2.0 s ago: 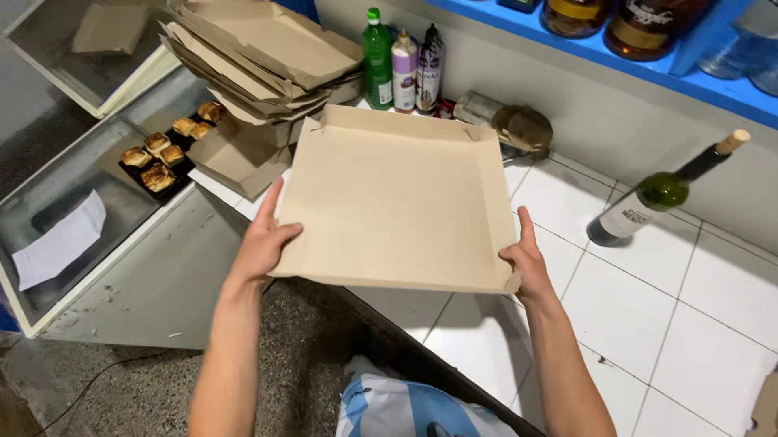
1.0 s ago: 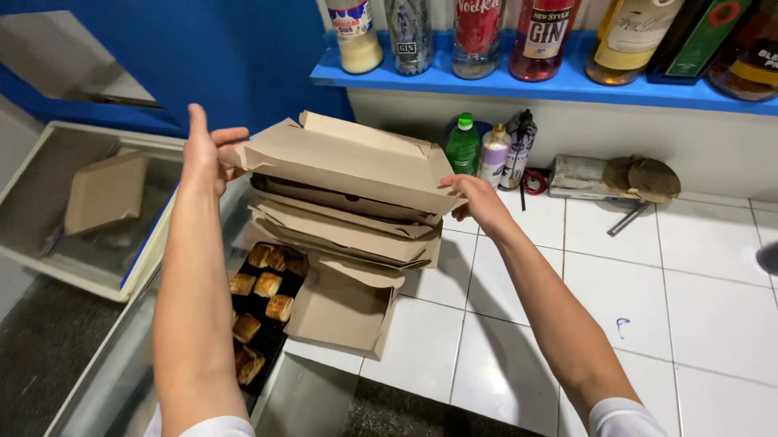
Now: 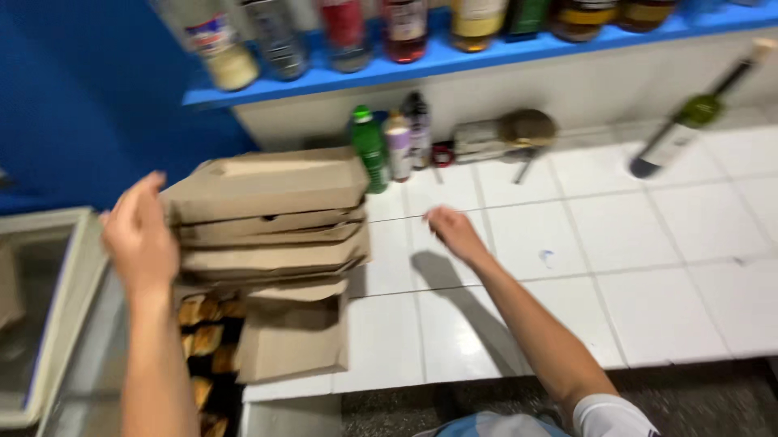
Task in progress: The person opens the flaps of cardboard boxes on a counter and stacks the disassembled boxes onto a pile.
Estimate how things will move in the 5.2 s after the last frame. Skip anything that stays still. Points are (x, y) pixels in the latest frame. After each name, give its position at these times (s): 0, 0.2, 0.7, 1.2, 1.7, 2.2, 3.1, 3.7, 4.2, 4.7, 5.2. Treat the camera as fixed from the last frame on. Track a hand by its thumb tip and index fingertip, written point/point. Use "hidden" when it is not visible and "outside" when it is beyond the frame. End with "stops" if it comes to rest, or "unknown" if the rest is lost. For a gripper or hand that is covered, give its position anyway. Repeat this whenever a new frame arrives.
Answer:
brown cardboard pizza box base: hidden outside outside outside outside outside outside outside (684, 281) (687, 276) (726, 294)
brown cardboard pizza box lid: hidden hidden outside outside outside outside outside outside (698, 286) (706, 284) (716, 281)
left hand: (146, 191)/(163, 179) (317, 260)/(321, 259) (645, 396)/(636, 405) outside outside outside outside (751, 294)/(709, 277) (647, 309)/(616, 293) (656, 306)/(619, 295) (618, 302)/(605, 274)
right hand: (429, 214)/(425, 222) (495, 285)/(497, 300) (668, 426)/outside outside outside outside outside outside outside/(777, 277) (776, 302)/outside outside

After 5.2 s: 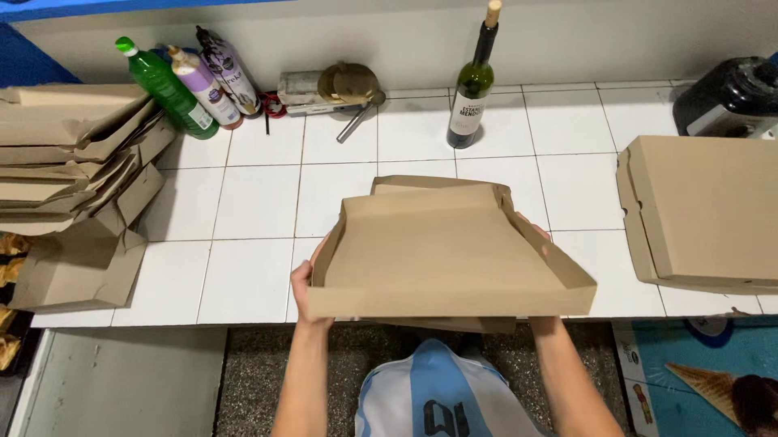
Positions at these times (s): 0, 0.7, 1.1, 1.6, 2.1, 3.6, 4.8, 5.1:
brown cardboard pizza box base: (440, 255) (361, 267) (372, 259) (412, 250) (452, 243) (446, 237) (447, 247) (446, 246)
brown cardboard pizza box lid: (438, 243) (483, 255) (501, 263) (667, 230) (710, 208) (695, 214) stops
left hand: (307, 253)/(326, 228) (291, 303)/(276, 275) (302, 292)/(288, 266) (346, 279)/(333, 253) (397, 269)/(381, 250) (394, 324)/(388, 309) (373, 310)/(375, 316) (372, 314)/(370, 311)
right hand: (504, 257)/(519, 230) (509, 251)/(536, 223) (560, 261)/(567, 251) outside outside (397, 300)/(389, 283) (381, 298)/(371, 293) (382, 297)/(372, 290)

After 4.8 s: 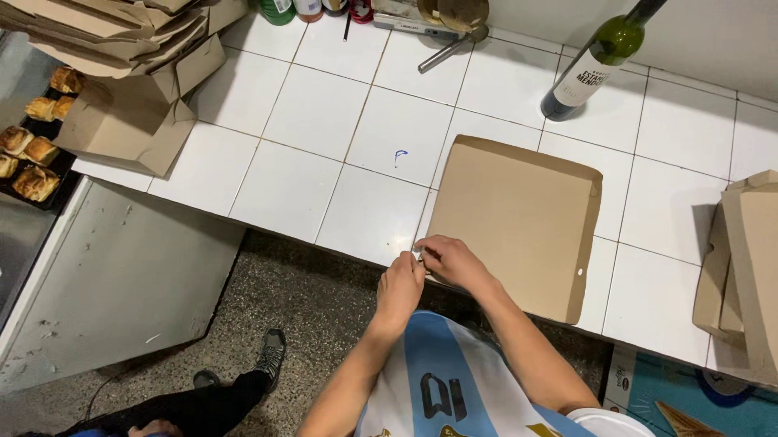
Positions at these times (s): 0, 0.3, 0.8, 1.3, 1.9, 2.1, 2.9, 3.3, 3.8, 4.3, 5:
left hand: (413, 263)/(412, 269) (410, 267)/(408, 263) (423, 273)/(406, 262) (426, 274)/(413, 259) (581, 296)/(561, 288) (575, 307)/(575, 296) (576, 293)/(583, 288) (561, 300)/(558, 299) (575, 297)/(556, 302) (581, 291)/(558, 303) (590, 296)/(569, 300)
right hand: (424, 254)/(415, 245) (425, 253)/(417, 242) (424, 255)/(425, 222) (467, 248)/(474, 234) (595, 303)/(596, 294) (587, 303)/(592, 288) (585, 304)/(591, 301) (591, 305)/(586, 303) (585, 304)/(582, 301) (588, 304)/(588, 304) (601, 305)/(601, 304)

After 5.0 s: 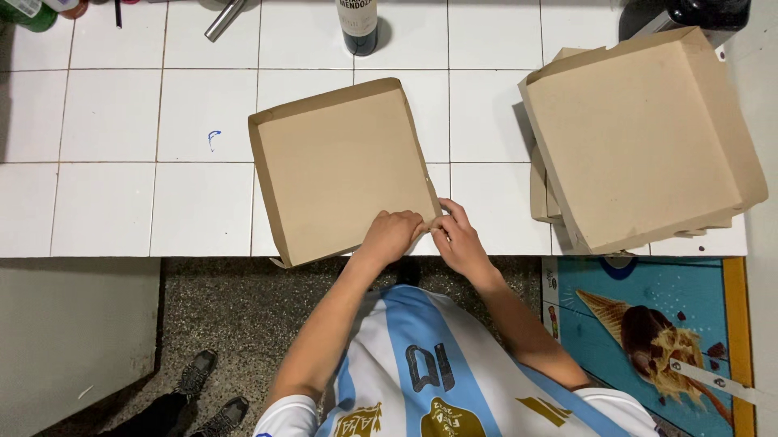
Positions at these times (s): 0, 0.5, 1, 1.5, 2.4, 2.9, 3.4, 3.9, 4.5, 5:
brown cardboard pizza box base: (344, 170) (341, 175) (336, 179) (338, 178) (334, 186) (333, 187) (278, 182) (282, 146) stops
left hand: (426, 222)/(416, 232) (421, 225)/(415, 233) (420, 221)/(410, 233) (422, 220)/(415, 228) (421, 237)/(420, 237) (432, 256)/(419, 244) (370, 180)/(355, 163) (344, 205)/(350, 197) (364, 190)/(363, 195) (359, 192)/(358, 202)
right hand: (435, 228)/(436, 227) (428, 234)/(432, 229) (426, 234)/(429, 233) (431, 233)/(432, 232) (447, 235)/(441, 234) (432, 201)/(439, 185) (359, 229)/(358, 202) (381, 194)/(377, 183) (375, 199)/(382, 195) (378, 197)/(379, 195)

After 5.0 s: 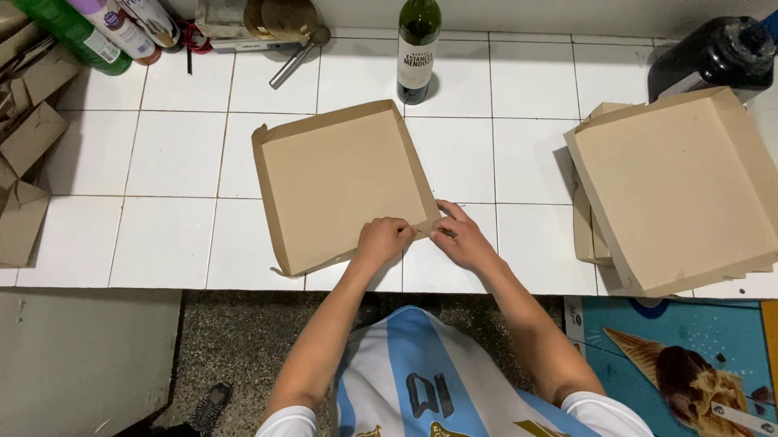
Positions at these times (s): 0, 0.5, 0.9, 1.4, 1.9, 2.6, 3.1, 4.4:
brown cardboard pizza box base: (345, 186) (351, 184) (342, 185) (319, 186) (308, 180) stops
left hand: (410, 229)/(408, 238) (414, 235)/(413, 240) (400, 259)/(387, 263) (335, 270)/(314, 274) (378, 238)/(377, 240) (378, 232)/(373, 243) (380, 242)/(372, 249) (388, 231)/(379, 245)
right hand: (431, 235)/(431, 232) (433, 231)/(441, 241) (422, 253)/(421, 243) (423, 202)/(413, 188) (393, 240)/(393, 233) (394, 240)/(392, 239) stops

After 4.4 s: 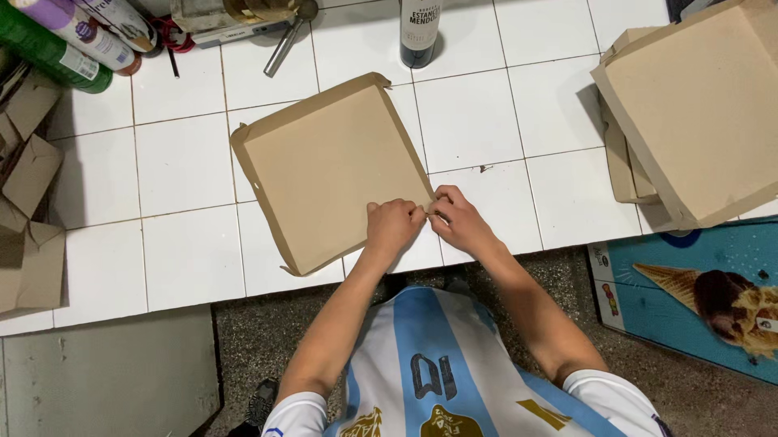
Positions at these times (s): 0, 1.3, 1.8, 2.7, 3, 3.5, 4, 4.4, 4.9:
brown cardboard pizza box base: (332, 172) (332, 182) (329, 183) (317, 182) (324, 192) (338, 200) (313, 215) (216, 251) outside
left hand: (421, 207)/(413, 223) (414, 210)/(409, 223) (415, 216)/(416, 219) (392, 254)/(382, 252) (400, 268)/(397, 259) (261, 227)/(255, 220) (236, 288)/(189, 259) (116, 396)/(34, 336) outside
right hand: (430, 218)/(430, 214) (445, 219)/(442, 217) (432, 242)/(434, 227) (415, 262)/(404, 265) (397, 218)/(415, 187) (418, 212)/(423, 171) (411, 226)/(405, 178) (354, 225)/(338, 169) (111, 144)/(65, 68)

